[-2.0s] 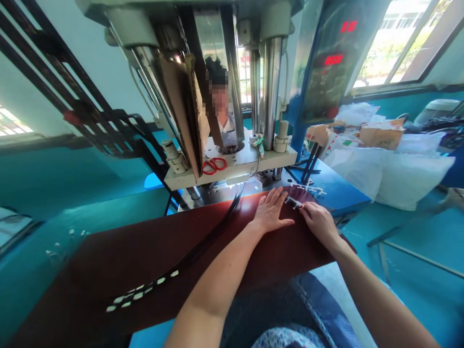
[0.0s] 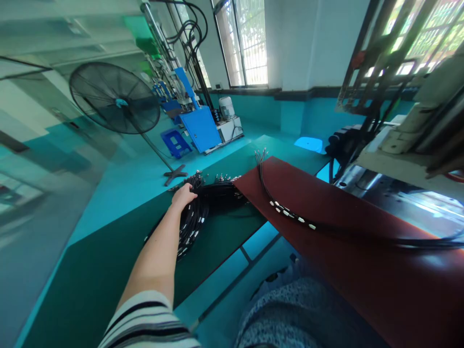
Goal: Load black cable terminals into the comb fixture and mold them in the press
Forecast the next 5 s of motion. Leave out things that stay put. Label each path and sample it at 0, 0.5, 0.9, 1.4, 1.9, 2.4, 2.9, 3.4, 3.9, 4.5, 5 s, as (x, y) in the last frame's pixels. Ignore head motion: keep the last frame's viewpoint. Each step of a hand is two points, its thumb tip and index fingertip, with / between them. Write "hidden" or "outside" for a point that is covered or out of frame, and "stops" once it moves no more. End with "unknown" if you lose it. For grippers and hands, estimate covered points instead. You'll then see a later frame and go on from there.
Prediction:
looped black cable bundle with metal terminals: (181, 242) (149, 233) (216, 230) (316, 226) (331, 231) (314, 222) (323, 231) (320, 230) (308, 229) (318, 236) (315, 233)
left hand: (196, 196)/(192, 189) (163, 169)/(164, 162) unknown

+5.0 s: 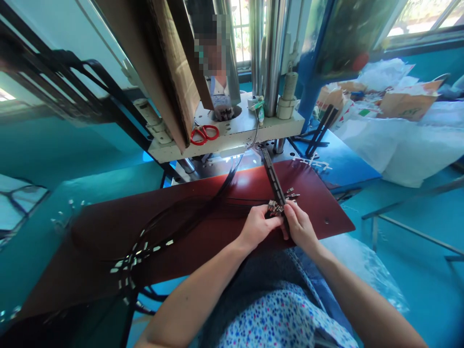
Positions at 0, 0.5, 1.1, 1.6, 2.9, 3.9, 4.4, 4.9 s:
left hand: (283, 218)/(280, 222) (281, 206)/(279, 213) (280, 209)/(276, 213) (278, 208)/(274, 212) (279, 208)/(274, 211) (278, 207)/(271, 210) (269, 196)/(268, 202) (270, 197)/(269, 201)
right hand: (284, 204)/(277, 208) (293, 201)/(285, 209) (288, 202)/(282, 209) (284, 203)/(277, 206) (283, 205)/(276, 208) (284, 204)/(276, 207) (283, 204)/(275, 204) (282, 204)/(276, 194)

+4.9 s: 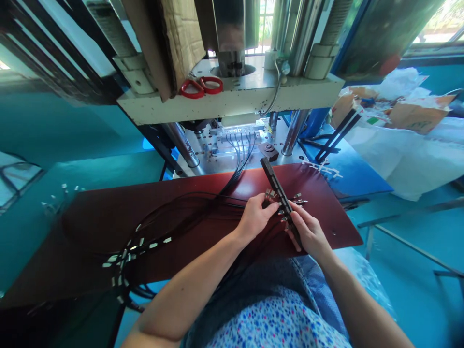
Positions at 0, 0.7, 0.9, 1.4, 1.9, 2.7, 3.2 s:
dark metal comb fixture bar: (282, 201) (279, 202) (276, 203) (275, 205) (270, 206) stops
left hand: (279, 203)/(277, 206) (277, 197)/(270, 204) (275, 196)/(268, 202) (253, 184)/(254, 189) (267, 193)/(259, 199) (260, 188)/(257, 196) (261, 187)/(259, 196)
right hand: (292, 211)/(284, 199) (293, 213)/(284, 201) (290, 214)/(281, 201) (291, 213)/(282, 202) (287, 214)/(279, 203) (289, 214)/(280, 203) (283, 213)/(275, 204)

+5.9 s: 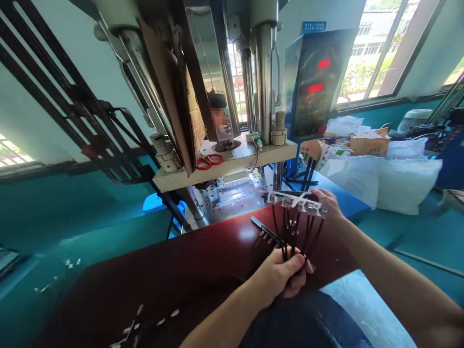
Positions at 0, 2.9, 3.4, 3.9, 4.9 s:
black cable bundle with white labels: (167, 317) (139, 255) (132, 272) stops
looped black cable bundle with metal terminals: (134, 327) (134, 327) outside (137, 314) (241, 229)
dark metal comb fixture bar: (274, 237) (274, 237) (276, 234) (257, 201) (246, 191)
dark metal comb fixture bar: (297, 197) (267, 198) stops
left hand: (311, 257)/(312, 275) (124, 267)/(130, 267) (175, 290)/(177, 271) (246, 282)/(253, 282) (249, 199)/(250, 203)

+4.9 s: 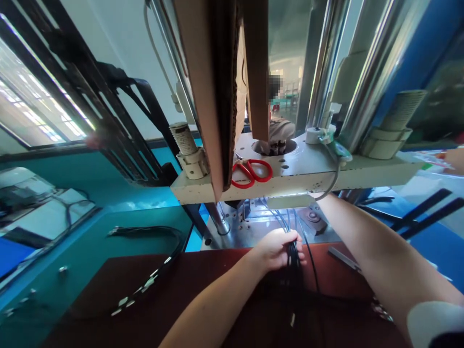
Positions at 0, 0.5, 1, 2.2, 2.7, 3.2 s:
dark metal comb fixture bar: (290, 213) (283, 203) (281, 204) (283, 208) (273, 206) (277, 208)
left hand: (298, 233)/(299, 241) (284, 222)/(287, 229) (273, 216)/(272, 218) (293, 214)/(290, 204) (270, 216)/(269, 202) (279, 215)/(276, 199)

